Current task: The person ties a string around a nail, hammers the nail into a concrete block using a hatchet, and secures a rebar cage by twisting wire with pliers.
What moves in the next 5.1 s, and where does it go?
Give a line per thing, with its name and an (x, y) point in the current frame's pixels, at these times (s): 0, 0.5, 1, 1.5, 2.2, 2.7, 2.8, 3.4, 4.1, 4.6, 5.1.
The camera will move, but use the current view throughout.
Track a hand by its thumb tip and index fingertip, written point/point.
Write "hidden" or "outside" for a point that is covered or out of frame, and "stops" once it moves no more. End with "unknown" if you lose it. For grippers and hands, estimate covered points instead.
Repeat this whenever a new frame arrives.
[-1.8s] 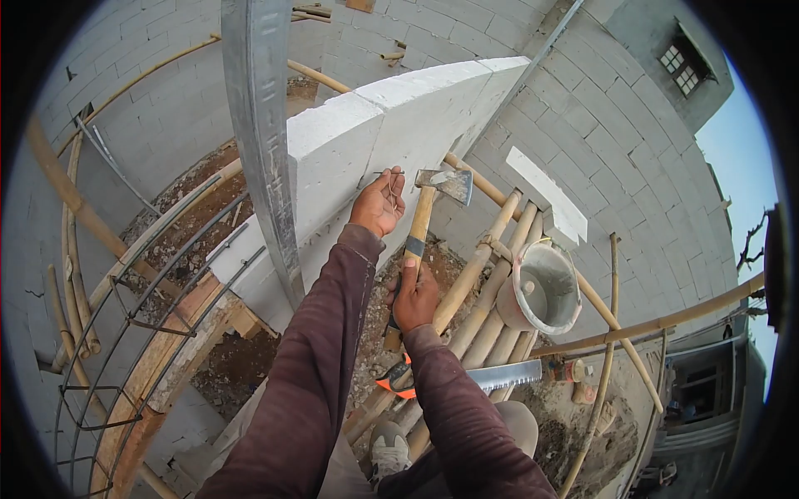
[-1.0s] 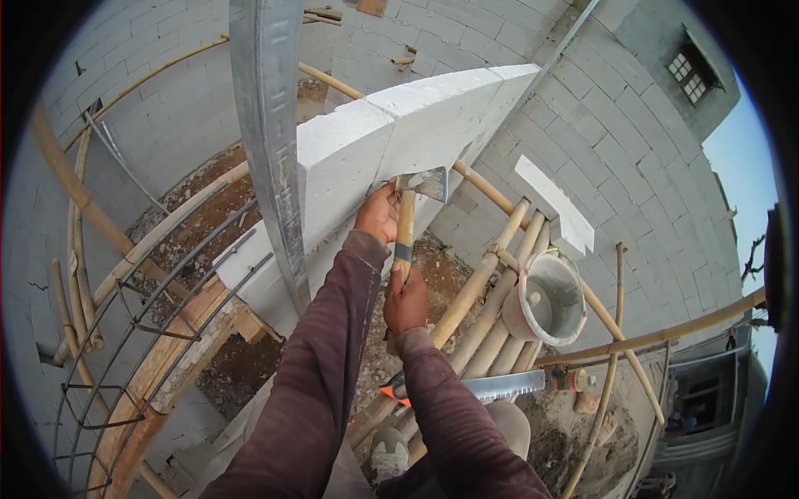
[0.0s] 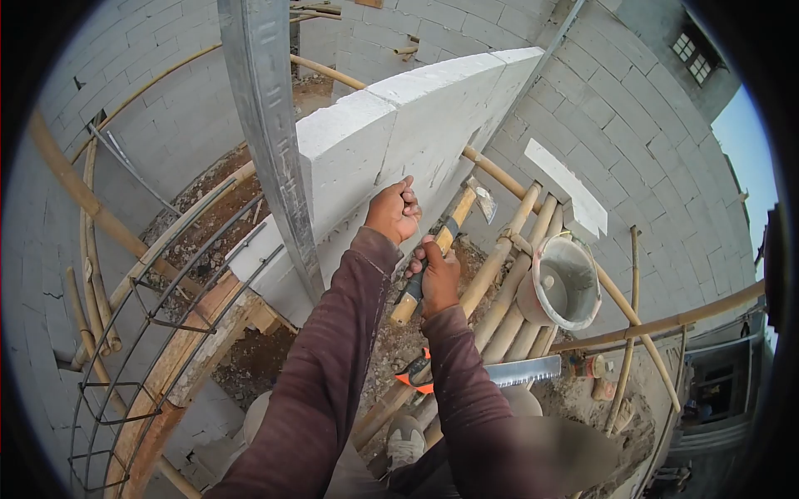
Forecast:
wooden-handled hatchet: (447, 233) (458, 196) (451, 221) (465, 189) (458, 226) (394, 270) (389, 283) (440, 214) (428, 241) (425, 221) (443, 208)
steel nail: hidden hidden hidden hidden hidden hidden hidden hidden hidden (330, 257) (164, 196)
thin white string: hidden hidden hidden hidden (317, 461) outside outside hidden hidden (321, 282) (188, 189)
left hand: (403, 183)/(410, 179) (395, 173)/(402, 170) (397, 206)/(396, 216) (456, 232)/(452, 221) outside outside unknown
right hand: (428, 236)/(427, 242) (428, 203)/(435, 202) (417, 221)/(417, 230) (455, 221)/(441, 215) (473, 185)/(465, 188) (392, 209)/(380, 211) (382, 211)/(379, 230) (422, 218)/(419, 223) (404, 269)/(405, 271) (404, 256)/(405, 247) (417, 245)/(417, 238)

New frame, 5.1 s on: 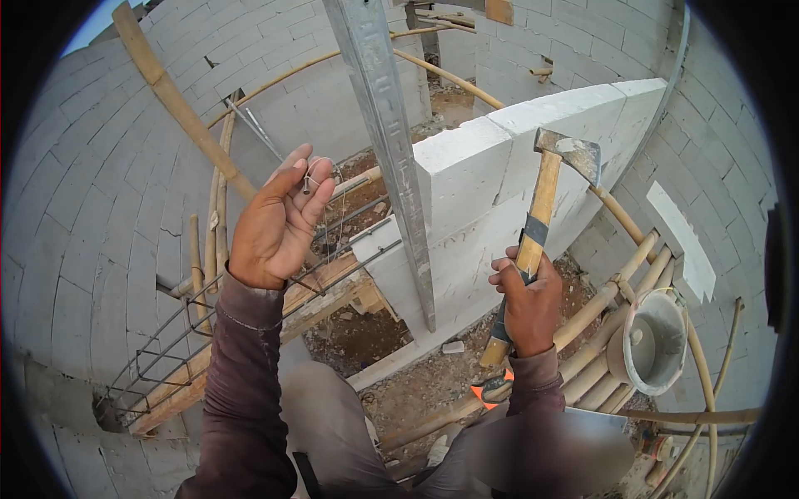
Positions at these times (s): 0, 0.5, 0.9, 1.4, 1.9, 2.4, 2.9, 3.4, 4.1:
wooden-handled hatchet: (534, 235) (551, 229) (549, 125) (539, 112) (585, 210) (559, 212) (571, 216) (611, 247) (579, 247)
steel nail: (307, 182) (389, 141) (455, 116) (473, 130) (536, 217) (530, 230) (540, 230) (547, 237) (539, 205)
thin white string: (327, 181) (369, 170) (403, 162) (447, 154) (477, 229) (470, 242) (470, 238) (473, 242) (467, 236)
left hand: (294, 165)/(308, 150) (375, 81)/(384, 87) (434, 93)/(445, 112) (446, 95)/(464, 131) (311, 113)/(332, 113) (527, 234)/(536, 244) (541, 229)/(547, 235) (547, 233)/(549, 237) (537, 205)/(539, 208)
right hand: (505, 262)/(509, 257) (519, 251)/(522, 249) (487, 141)/(514, 151) (495, 133)/(512, 135) (548, 218)/(561, 221) (540, 230)/(555, 232) (551, 231)/(566, 238) (588, 247)/(589, 260) (567, 251)/(567, 257)

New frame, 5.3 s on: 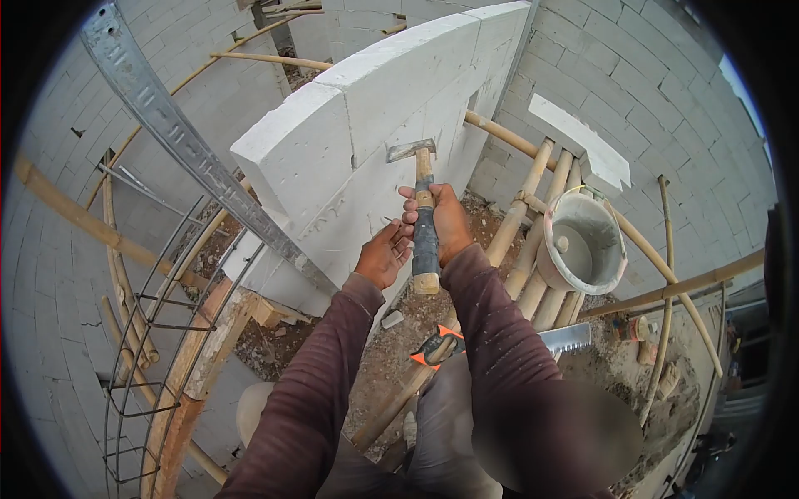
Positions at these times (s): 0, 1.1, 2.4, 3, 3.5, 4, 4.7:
wooden-handled hatchet: (424, 206) (396, 223) (359, 277) (467, 180) (448, 189) (419, 195) (420, 188)
steel nail: (395, 222) hidden (411, 231) (399, 138) (391, 134) stops
left hand: (396, 223)/(404, 227) (395, 235)/(406, 232) (409, 227)/(412, 230) (397, 136)/(400, 136) (387, 131)/(391, 131) stops
right hand: (427, 184)/(402, 192) (389, 201)/(369, 220) (350, 261)/(337, 286) (461, 171)/(454, 188) (434, 191)/(442, 185) (411, 203)/(433, 178) (408, 193)/(433, 169)

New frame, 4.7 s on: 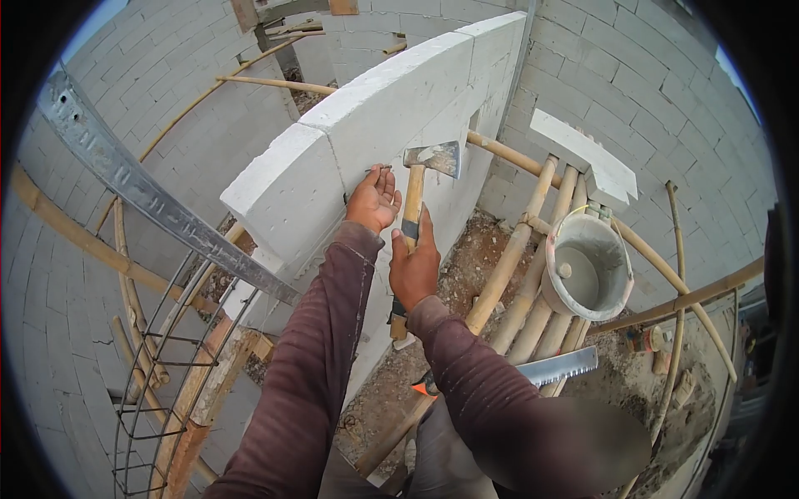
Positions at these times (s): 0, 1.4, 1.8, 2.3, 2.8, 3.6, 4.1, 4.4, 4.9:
wooden-handled hatchet: (409, 228) (399, 235) (424, 230) (426, 234) (404, 230) (409, 236) (412, 239) (429, 251) (408, 319)
thin white string: hidden hidden (384, 188) (380, 257) (379, 184) (359, 229) (357, 278) (246, 392) hidden
left hand: (374, 166)/(378, 166) (370, 167)/(377, 166) (390, 194)/(387, 199) (378, 181)/(373, 168) (371, 216)/(361, 181) (357, 254)/(359, 255) (378, 322)/(384, 327) (263, 425)/(263, 415) (252, 494)/(235, 461)
right hand: (397, 234)/(423, 207) (393, 241)/(417, 211) (413, 233)/(439, 212) (415, 237)/(436, 217) (393, 234)/(415, 214) (395, 236)/(417, 219) (399, 230)/(403, 235) (414, 225)/(420, 230) (391, 301)/(397, 314)

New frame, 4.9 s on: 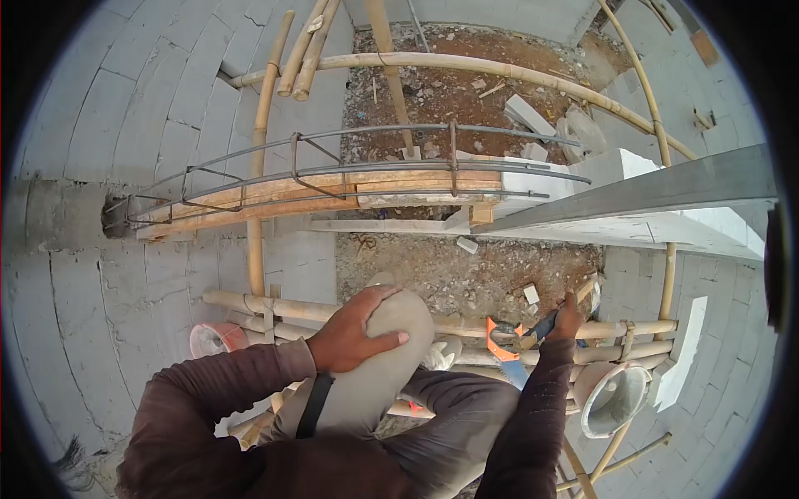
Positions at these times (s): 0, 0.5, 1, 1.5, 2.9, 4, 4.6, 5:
wooden-handled hatchet: (562, 312) (470, 378) (487, 390) (408, 395) (339, 383) (418, 400) (419, 380) (419, 366)
small white block piece wound with string: hidden (221, 348) (221, 348) (221, 348) (223, 364) (146, 354) (260, 372) (273, 316)
left hand: (400, 340)/(395, 289) (333, 424)/(324, 384) (239, 409)/(247, 416) (201, 370)/(204, 375) (221, 371)/(218, 366) (130, 328)/(165, 341) (258, 353)/(279, 366) (270, 296)/(289, 315)
right hand: (568, 292)/(561, 300) (452, 387)/(462, 389) (460, 406)/(472, 401) (370, 396)/(382, 401) (314, 382)/(329, 386) (395, 405)/(410, 413) (405, 389)/(419, 393) (378, 381)/(387, 387)

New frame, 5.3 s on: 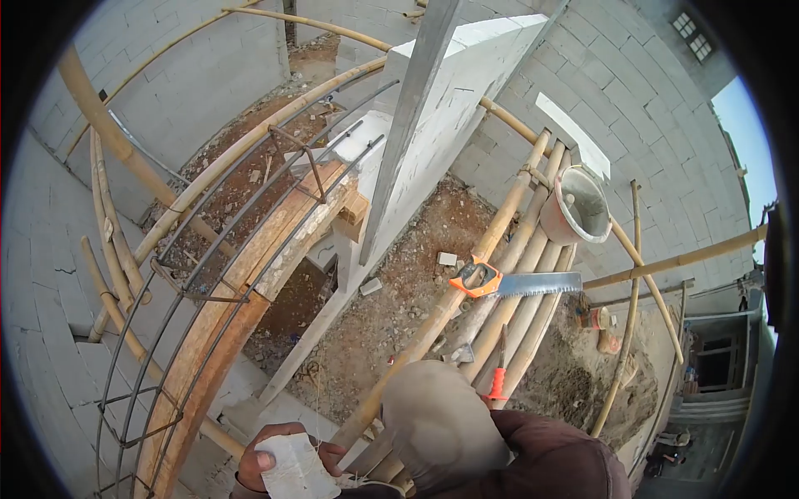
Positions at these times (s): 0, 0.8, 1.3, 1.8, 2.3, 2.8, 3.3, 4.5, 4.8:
thin white string: (322, 430) (251, 466) (244, 487) (245, 491) (213, 432) (223, 436) (216, 460) outside outside
small white block piece wound with string: (297, 468) outside outside outside (208, 466) (202, 446) (174, 448) outside outside
left hand: (262, 458)/(301, 456) outside outside outside (164, 495)/(176, 451) (167, 450)/(194, 422) (148, 457)/(159, 432) unknown
right hand: (434, 430)/(441, 429) (339, 250)/(357, 238) (296, 281)/(304, 285) (287, 333)/(295, 329) (240, 402)/(238, 396) (221, 459)/(203, 453) (246, 468)/(229, 440) (182, 415)/(191, 427) (181, 418)/(188, 430)

